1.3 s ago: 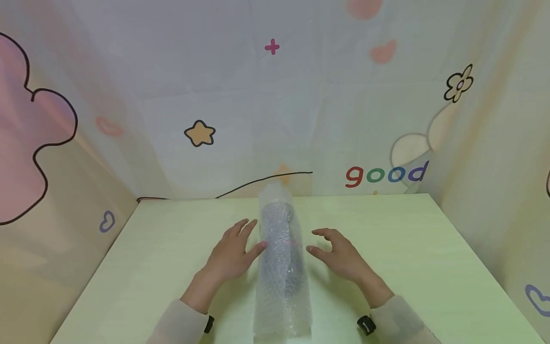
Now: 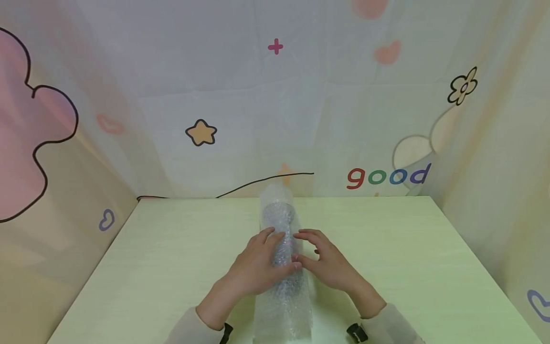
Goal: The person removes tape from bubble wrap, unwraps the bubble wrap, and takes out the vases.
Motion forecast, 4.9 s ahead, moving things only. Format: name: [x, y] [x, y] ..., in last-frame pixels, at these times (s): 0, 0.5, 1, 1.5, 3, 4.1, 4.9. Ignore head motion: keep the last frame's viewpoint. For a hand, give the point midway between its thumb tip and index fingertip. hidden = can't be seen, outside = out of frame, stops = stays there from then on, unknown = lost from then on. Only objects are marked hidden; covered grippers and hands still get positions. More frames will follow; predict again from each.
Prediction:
left hand: [293, 242] [291, 242] [289, 239] [287, 239] [286, 237] stops

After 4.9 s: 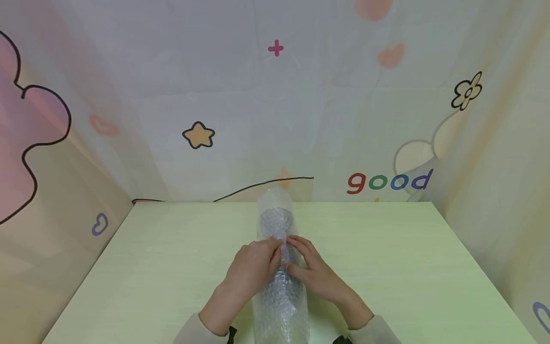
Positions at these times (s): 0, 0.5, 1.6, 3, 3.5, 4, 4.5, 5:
left hand: [284, 241] [284, 239] [284, 241] [276, 235] [269, 234] [265, 234] [262, 234] [258, 233]

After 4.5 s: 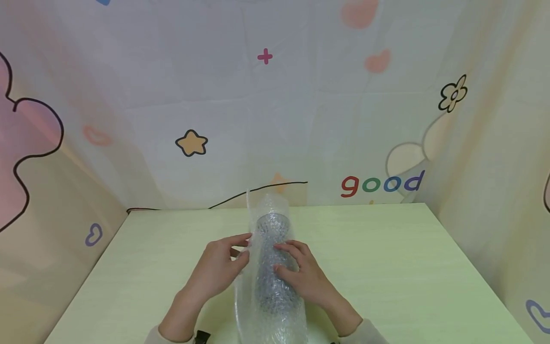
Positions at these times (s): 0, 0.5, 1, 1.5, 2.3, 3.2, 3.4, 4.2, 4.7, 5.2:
clear bubble wrap sheet: [269, 272] [266, 272] [263, 272] [261, 271] [257, 271] [253, 271] stops
left hand: [255, 239] [252, 238] [247, 239] [243, 239] [233, 238] [227, 242] [228, 245] [227, 261] [223, 269] [221, 276]

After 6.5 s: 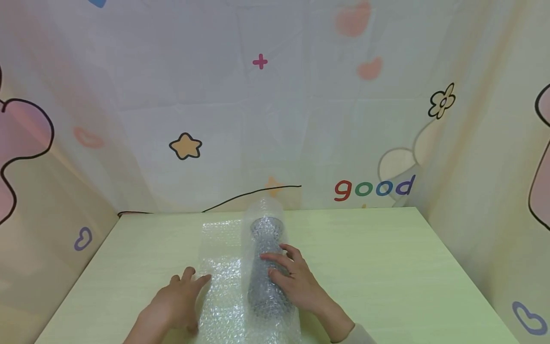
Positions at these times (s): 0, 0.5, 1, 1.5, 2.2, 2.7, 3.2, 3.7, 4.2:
left hand: [211, 295] [211, 298] [224, 298] [236, 295] [250, 291] [251, 290] [249, 279] [250, 274] [254, 275]

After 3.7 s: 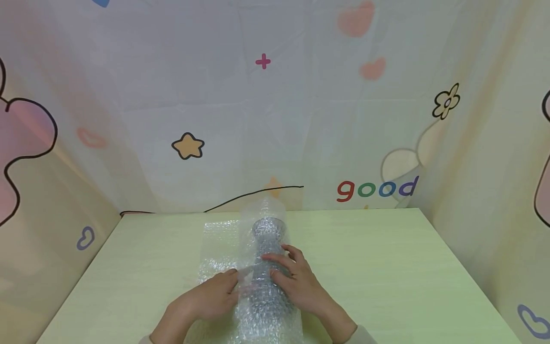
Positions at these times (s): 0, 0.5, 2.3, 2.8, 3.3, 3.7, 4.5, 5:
right hand: [269, 257] [270, 257] [268, 258] [268, 256] [268, 256] [270, 256] [275, 255] [282, 252]

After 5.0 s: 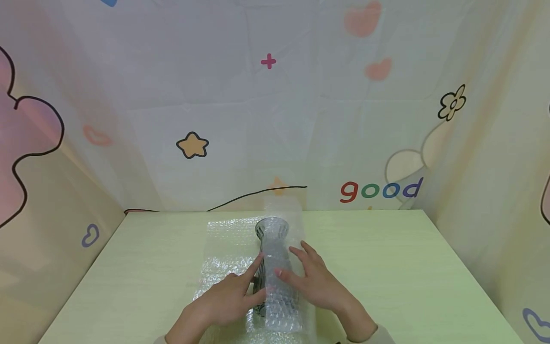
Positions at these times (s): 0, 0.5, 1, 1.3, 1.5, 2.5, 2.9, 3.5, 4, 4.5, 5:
clear bubble wrap sheet: [257, 277] [258, 277] [260, 277] [261, 277] [262, 277] [263, 277] [265, 277] [267, 277] [269, 277] [271, 277] [274, 277]
right hand: [285, 252] [288, 251] [291, 248] [293, 248] [293, 247] [304, 245] [306, 243] [313, 243] [318, 241] [327, 242] [335, 242]

